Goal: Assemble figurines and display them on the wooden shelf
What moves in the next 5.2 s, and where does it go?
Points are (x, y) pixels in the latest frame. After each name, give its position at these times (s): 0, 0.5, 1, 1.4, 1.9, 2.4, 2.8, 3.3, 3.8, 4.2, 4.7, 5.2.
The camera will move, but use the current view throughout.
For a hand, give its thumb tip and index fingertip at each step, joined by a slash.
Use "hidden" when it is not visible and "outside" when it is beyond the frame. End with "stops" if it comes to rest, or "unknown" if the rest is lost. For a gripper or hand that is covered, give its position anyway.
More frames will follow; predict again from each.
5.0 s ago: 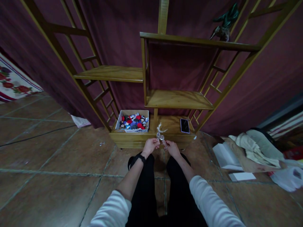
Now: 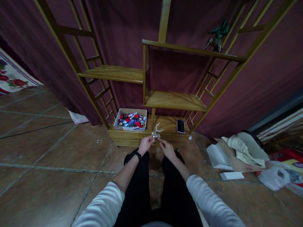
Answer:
left hand: (155, 141)/(155, 142) (156, 141)/(156, 141) (155, 141)/(155, 140) (156, 140)/(155, 140) (156, 143)/(155, 143) (154, 143)/(155, 143) (155, 140)/(154, 140) (154, 140)/(155, 140) (156, 141)/(155, 141) (155, 141)/(155, 140) (156, 142)/(158, 141) (156, 141)/(155, 135)

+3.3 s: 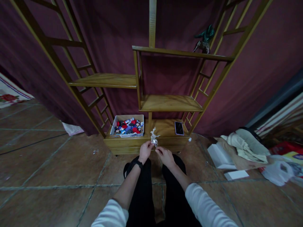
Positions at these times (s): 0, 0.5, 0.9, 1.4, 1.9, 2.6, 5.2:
right hand: (157, 151)/(156, 150) (162, 148)/(160, 145) (164, 145)/(162, 146) (162, 145)/(160, 146) (163, 145)/(161, 145) (159, 149)/(157, 148) unknown

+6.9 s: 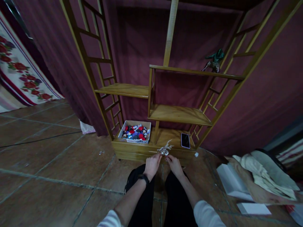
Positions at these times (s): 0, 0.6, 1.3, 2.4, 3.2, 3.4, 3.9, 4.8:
right hand: (167, 158)/(164, 159) (169, 158)/(166, 158) (168, 160)/(166, 160) (166, 160)/(164, 159) (167, 161)/(163, 156) (168, 159)/(165, 155) (172, 159)/(168, 153) (173, 156)/(171, 155)

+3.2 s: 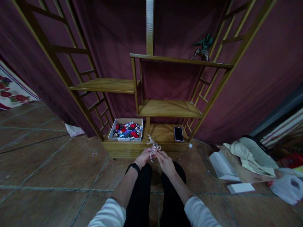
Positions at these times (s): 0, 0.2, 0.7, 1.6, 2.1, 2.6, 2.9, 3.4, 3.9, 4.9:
silver deer figurine: (153, 149) (155, 148) (155, 145) (161, 145) (162, 145) (159, 145) (159, 145) (156, 145) (153, 147) (154, 149)
right hand: (158, 157)/(155, 153) (160, 155)/(157, 152) (164, 155)/(160, 150) (165, 151)/(163, 151) (165, 151)/(163, 151) (164, 151)/(162, 150) (164, 151)/(162, 150) (159, 155)/(158, 152) (160, 154)/(158, 154) (158, 156)/(155, 155)

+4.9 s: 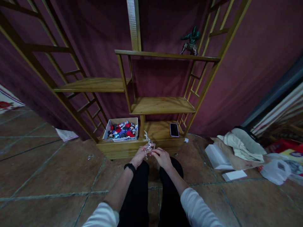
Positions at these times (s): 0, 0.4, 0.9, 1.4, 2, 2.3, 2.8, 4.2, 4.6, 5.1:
left hand: (153, 149)/(154, 145) (152, 149)/(153, 144) (153, 149)/(155, 146) (156, 152)/(156, 150) (155, 152)/(154, 150) (152, 149)/(150, 150) (151, 150)/(149, 150) (150, 148)/(151, 148) (148, 147)/(150, 149) (147, 147)/(148, 149)
right hand: (153, 153)/(151, 152) (153, 153)/(152, 153) (157, 149)/(156, 148) (158, 148)/(156, 147) (158, 149)/(155, 146) (157, 148)/(155, 147) (156, 150)/(154, 149) (159, 147)/(155, 146) (157, 148)/(154, 146) (155, 149)/(154, 147)

